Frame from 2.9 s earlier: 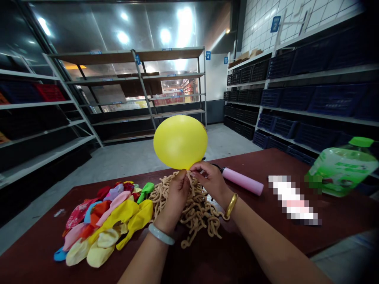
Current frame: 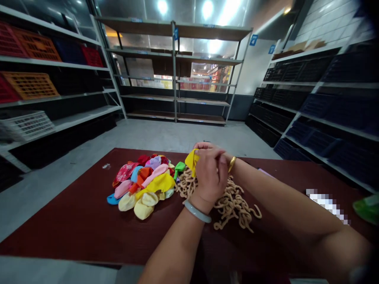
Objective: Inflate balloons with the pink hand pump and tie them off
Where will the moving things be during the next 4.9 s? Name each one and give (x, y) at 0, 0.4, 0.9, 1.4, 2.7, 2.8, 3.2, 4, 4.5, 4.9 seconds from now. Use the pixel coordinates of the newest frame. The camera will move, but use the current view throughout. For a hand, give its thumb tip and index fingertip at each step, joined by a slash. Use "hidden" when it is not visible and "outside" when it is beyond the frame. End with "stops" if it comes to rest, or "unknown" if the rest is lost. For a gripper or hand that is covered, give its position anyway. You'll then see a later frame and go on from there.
yellow balloon: (191, 160) (226, 142) (249, 151) (246, 159) (204, 150) (206, 150) (211, 151) (214, 152) (215, 155) (218, 153)
pink hand pump: (265, 173) (265, 173) (265, 173) (265, 173) (239, 174) (239, 174) (242, 173) stops
left hand: (224, 159)/(226, 152) (213, 145)/(216, 147) (245, 165)/(244, 166) (254, 171)/(255, 178) (213, 147)/(212, 148) (217, 149)/(215, 148) (227, 153)/(220, 150) (226, 153)/(224, 152) (229, 156)/(226, 152) (227, 154)/(228, 150)
right hand: (201, 148)/(206, 149) (222, 131)/(223, 133) (238, 139)/(239, 139) (233, 147)/(234, 149) (233, 178)/(237, 168) (233, 178)/(238, 169) (236, 178)/(240, 167) stops

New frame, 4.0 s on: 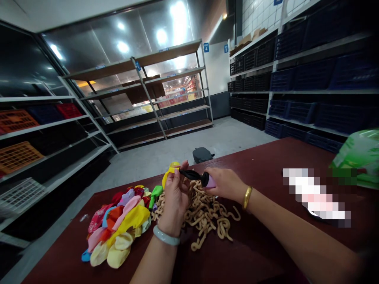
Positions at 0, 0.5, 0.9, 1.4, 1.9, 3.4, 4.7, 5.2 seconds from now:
pink hand pump: (211, 181) (213, 182) (214, 180) (216, 180) (213, 181) (216, 182) (221, 183) (221, 183)
left hand: (179, 169)/(180, 168) (183, 171)/(181, 168) (178, 171)/(183, 165) (184, 172)/(185, 168) (183, 170)/(178, 163) (176, 169)/(175, 162) (186, 172)/(186, 169) (180, 170)/(181, 166)

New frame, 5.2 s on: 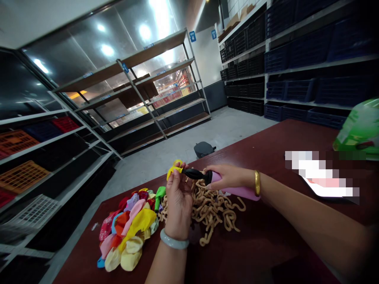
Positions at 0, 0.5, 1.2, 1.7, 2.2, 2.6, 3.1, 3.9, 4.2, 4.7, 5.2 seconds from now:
yellow balloon: (172, 171) (171, 173) (169, 170) (174, 168) (175, 168) (176, 168) (168, 167) (173, 172) (172, 173) (172, 173) (167, 178)
pink hand pump: (217, 180) (218, 181) (217, 180) (217, 178) (217, 179) (215, 178) (213, 178) (215, 180) (214, 179) (217, 181) (210, 184)
left hand: (178, 170)/(179, 165) (173, 171)/(177, 168) (175, 169)/(172, 164) (183, 170)/(181, 167) (183, 172)/(181, 174) (185, 174)/(184, 174) (171, 169)/(173, 161) (184, 171)/(182, 164) (181, 171)/(186, 165) (183, 171)/(184, 169) (176, 171)/(180, 172)
right hand: (208, 189)/(203, 176) (210, 191)/(203, 178) (209, 191)/(204, 177) (208, 187)/(205, 174) (208, 188)/(204, 174) (205, 187)/(207, 171) (204, 188)/(206, 172) (205, 189)/(206, 174) (205, 187)/(205, 172) (207, 192)/(201, 177) (207, 200)/(198, 174)

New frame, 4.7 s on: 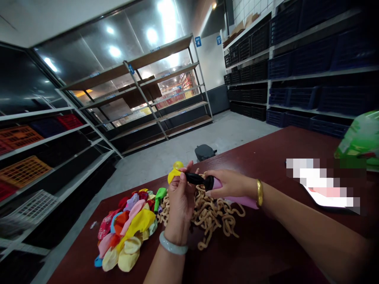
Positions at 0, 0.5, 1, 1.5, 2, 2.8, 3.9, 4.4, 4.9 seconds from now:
yellow balloon: (174, 175) (168, 179) (108, 201) (139, 175) (105, 189) (114, 188) (134, 178) (142, 174) (142, 175)
pink hand pump: (218, 185) (211, 188) (201, 181) (197, 185) (200, 189) (211, 184) (202, 183) (201, 180) (205, 181)
left hand: (184, 173)/(185, 172) (178, 173)/(182, 175) (128, 180)/(131, 181) (162, 176)/(168, 177) (132, 181)/(138, 183) (137, 179)/(143, 182) unknown
right hand: (208, 196)/(202, 181) (207, 203)/(199, 177) (214, 188)/(204, 172) (207, 196)/(196, 178) (209, 201)/(200, 190) (221, 193)/(212, 186) (216, 196)/(207, 184) (214, 193)/(211, 177) (211, 192)/(212, 177)

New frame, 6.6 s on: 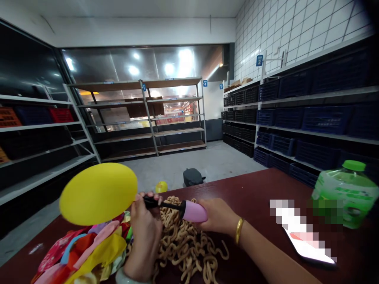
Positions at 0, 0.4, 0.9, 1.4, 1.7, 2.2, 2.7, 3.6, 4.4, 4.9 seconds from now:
yellow balloon: (99, 194) (111, 193) (98, 200) (91, 196) (64, 209) (112, 196) (73, 198) (36, 227) (61, 206) (96, 198)
left hand: (145, 192)/(145, 196) (152, 194)/(152, 198) (143, 196)/(143, 200) (136, 197)/(139, 201) (119, 200)/(124, 203) (153, 197)/(158, 202) (121, 198)/(125, 202) (111, 197)/(116, 200) (127, 196)/(129, 199) (144, 197)/(147, 200)
right hand: (197, 226)/(196, 208) (193, 233)/(191, 211) (200, 227)/(201, 215) (197, 233)/(192, 216) (200, 232)/(196, 220) (194, 234)/(189, 214) (203, 234)/(199, 221) (200, 230)/(195, 212) (196, 231)/(192, 210) (200, 227)/(197, 212)

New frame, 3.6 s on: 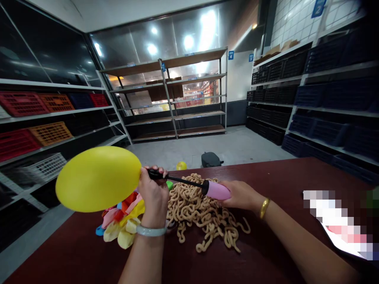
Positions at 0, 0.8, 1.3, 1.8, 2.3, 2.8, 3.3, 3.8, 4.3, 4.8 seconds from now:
yellow balloon: (99, 179) (112, 167) (135, 164) (122, 164) (138, 160) (133, 158) (134, 160) (147, 154) (140, 143) (193, 156)
pink hand pump: (215, 190) (213, 190) (217, 189) (213, 190) (216, 190) (213, 191) (218, 190) (217, 188) (245, 179) (271, 193)
left hand: (146, 165)/(150, 169) (158, 166)/(160, 169) (172, 169)/(174, 172) (164, 166)/(166, 170) (174, 169)/(177, 172) (169, 167)/(172, 171) (173, 169)/(176, 172) (180, 169)/(182, 171) (174, 166)/(173, 166) (204, 176)/(207, 172)
right hand: (221, 203)/(216, 188) (218, 204)/(214, 186) (221, 201)/(219, 188) (218, 205)/(213, 187) (221, 203)/(218, 189) (218, 206)/(214, 191) (222, 203)/(221, 191) (222, 203)/(219, 189) (243, 189)/(247, 180) (224, 181)/(223, 177)

